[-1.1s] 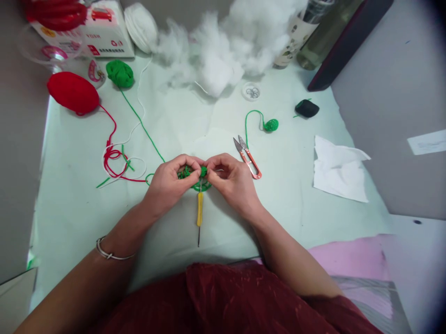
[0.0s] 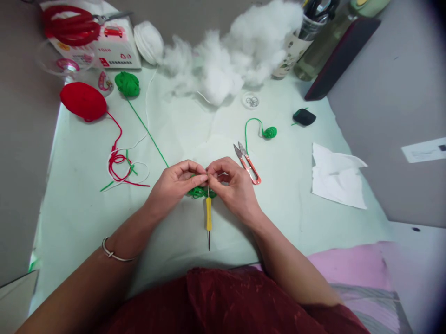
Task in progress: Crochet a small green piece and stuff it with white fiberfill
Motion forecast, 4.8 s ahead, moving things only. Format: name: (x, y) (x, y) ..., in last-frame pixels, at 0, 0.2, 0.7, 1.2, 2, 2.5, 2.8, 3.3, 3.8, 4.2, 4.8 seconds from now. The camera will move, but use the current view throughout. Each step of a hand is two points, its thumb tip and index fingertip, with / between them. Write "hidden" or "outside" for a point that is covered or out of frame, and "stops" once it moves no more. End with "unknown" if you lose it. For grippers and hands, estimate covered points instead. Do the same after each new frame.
yellow-handled crochet hook: (208, 213) (209, 216) (207, 213) (204, 215) (202, 209) (202, 210) (201, 210) (203, 212) (250, 183) (244, 169) (322, 150)
small green crochet piece: (207, 173) (206, 175) (200, 175) (202, 177) (200, 170) (200, 169) (199, 170) (201, 172) (215, 181) (219, 187) (298, 192)
red-handled thread snips: (247, 163) (247, 163) (247, 163) (247, 163) (239, 155) (215, 174) (235, 157) (239, 153) stops
loose tangle of green yarn: (200, 192) (198, 193) (199, 188) (198, 190) (198, 188) (198, 189) (197, 188) (196, 188) (201, 199) (205, 207) (108, 134)
left hand: (208, 176)/(204, 175) (209, 177)/(201, 172) (205, 172)/(197, 170) (206, 173)/(199, 171) (202, 169)/(196, 167) (203, 171)/(196, 166) (202, 169)/(199, 166) (202, 169)/(202, 167) (218, 175)/(212, 181) (228, 169)/(214, 188) (78, 90)/(72, 89)
right hand: (208, 176)/(208, 179) (209, 177)/(209, 182) (230, 164)/(228, 165) (207, 172)/(203, 179) (245, 151)/(237, 155) (208, 174)/(210, 178) (225, 160)/(227, 151) (207, 206)/(201, 209) (235, 184)/(227, 188) (217, 191)/(225, 182) (310, 189)/(303, 185)

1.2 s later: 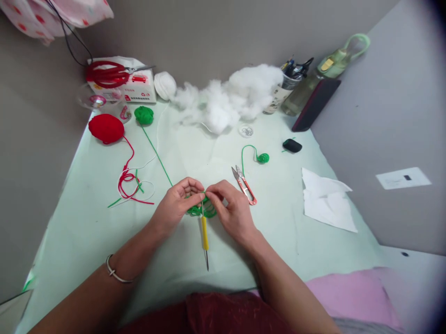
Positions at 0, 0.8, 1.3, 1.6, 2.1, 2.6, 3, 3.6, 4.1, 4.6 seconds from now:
yellow-handled crochet hook: (205, 233) (203, 227) (203, 228) (202, 228) (204, 230) (245, 205) (240, 193) (296, 183) (312, 172) outside
small green crochet piece: (204, 197) (202, 190) (202, 189) (202, 191) (203, 193) (216, 202) (220, 207) (281, 214) (306, 201) outside
red-handled thread snips: (245, 186) (237, 178) (216, 194) (233, 180) (236, 176) stops
loose tangle of green yarn: (201, 209) (200, 207) (200, 208) (199, 207) (199, 207) (204, 218) (208, 225) (130, 159) (176, 175) (92, 170)
left hand: (208, 193)/(202, 191) (205, 190)/(199, 188) (205, 191)/(199, 187) (205, 190)/(202, 187) (205, 190)/(204, 188) (219, 196)/(213, 201) (228, 193)/(215, 208) (117, 129)/(109, 126) (242, 208)/(243, 207) (122, 168)/(111, 156)
right hand: (209, 193)/(205, 198) (242, 175)/(235, 178) (209, 195)/(211, 197) (225, 182)/(226, 174) (207, 224)/(202, 227) (233, 206)/(227, 208) (218, 211)/(225, 203) (288, 212)/(287, 209) (321, 192)/(311, 195) (369, 167)/(353, 167)

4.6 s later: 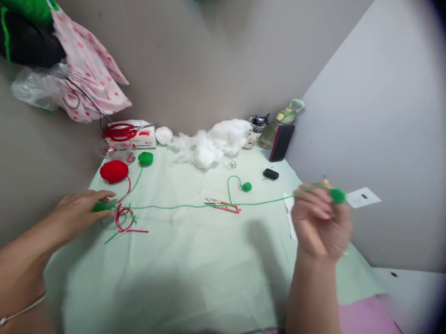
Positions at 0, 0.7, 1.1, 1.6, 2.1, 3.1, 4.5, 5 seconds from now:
yellow-handled crochet hook: (326, 184) (236, 206) (235, 207) (232, 207) (238, 200) (249, 218) (252, 209) (250, 211)
small green crochet piece: (337, 196) (220, 226) (219, 227) (220, 226) (223, 230) (222, 213) stops
loose tangle of green yarn: (103, 207) (105, 218) stops
left hand: (125, 204)/(117, 195) (183, 172)/(188, 202) (157, 157)/(188, 186) (222, 222)/(225, 218) (225, 228)/(231, 202) (222, 211)/(219, 194) (220, 210)/(216, 186) (219, 213)/(215, 186)
right hand: (292, 194)/(288, 193) (220, 226)/(224, 223) (219, 225)/(224, 225) (218, 219)/(222, 223) (229, 210)/(229, 222) (225, 212)/(228, 212) (238, 207)/(230, 203) (230, 209)/(225, 206)

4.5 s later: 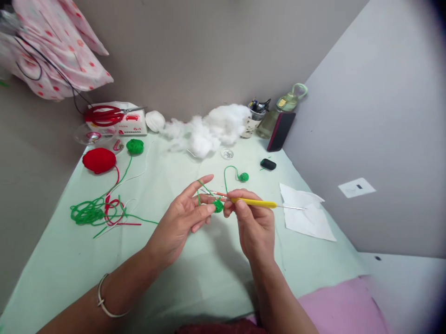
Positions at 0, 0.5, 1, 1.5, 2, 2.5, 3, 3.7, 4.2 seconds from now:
yellow-handled crochet hook: (254, 202) (251, 204) (262, 199) (241, 247) (237, 242) (255, 210) (259, 196) (256, 194) (267, 223)
left hand: (219, 202)/(214, 177) (218, 207)/(212, 177) (217, 203)/(215, 179) (219, 203)/(217, 185) (221, 203)/(220, 186) (223, 206)/(220, 187) (219, 210)/(227, 192) (220, 201)/(223, 188) (220, 206)/(217, 187)
right hand: (238, 200)/(230, 196) (229, 202)/(225, 198) (243, 200)/(232, 204) (227, 214)/(216, 207) (224, 213)/(216, 205) (231, 205)/(223, 203) (247, 194)/(236, 202) (244, 192)/(236, 197) (238, 212)/(225, 211)

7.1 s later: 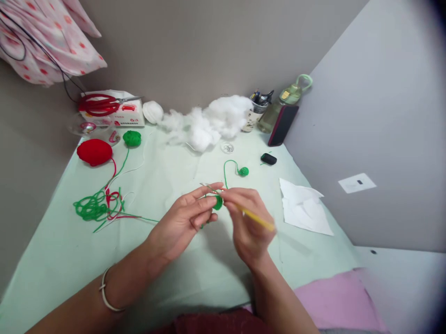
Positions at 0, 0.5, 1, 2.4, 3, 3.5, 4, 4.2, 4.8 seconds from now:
yellow-handled crochet hook: (256, 219) (261, 198) (269, 201) (270, 192) (266, 192) (229, 237) (236, 229) (271, 196) (266, 202)
small green crochet piece: (217, 201) (218, 200) (217, 200) (212, 195) (217, 200) (215, 196) (213, 195) (212, 194) (215, 199)
right hand: (232, 201)/(223, 197) (238, 194)/(229, 193) (245, 198)/(232, 197) (243, 191)/(233, 191) (245, 191)/(233, 194) (223, 207)/(210, 202) (224, 203)/(214, 198) (242, 194)/(232, 194) (242, 199)/(229, 196)

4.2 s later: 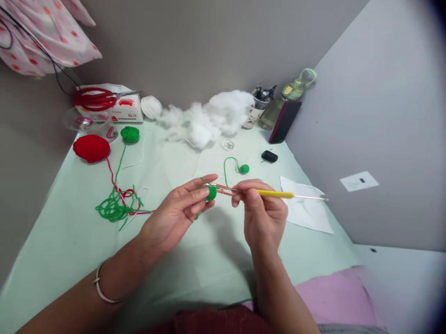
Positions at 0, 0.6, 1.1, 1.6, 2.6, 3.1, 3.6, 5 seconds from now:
yellow-handled crochet hook: (272, 194) (267, 201) (266, 188) (270, 196) (254, 212) (258, 197) (268, 198) (264, 195)
small green crochet piece: (210, 192) (214, 197) (216, 199) (216, 198) (217, 199) (216, 197) stops
right hand: (242, 192)/(231, 192) (241, 197)/(228, 194) (250, 187)/(238, 191) (248, 195)/(233, 196) (226, 200)/(216, 194) (234, 192)/(225, 192) (245, 194)/(230, 195) (242, 190)/(232, 190)

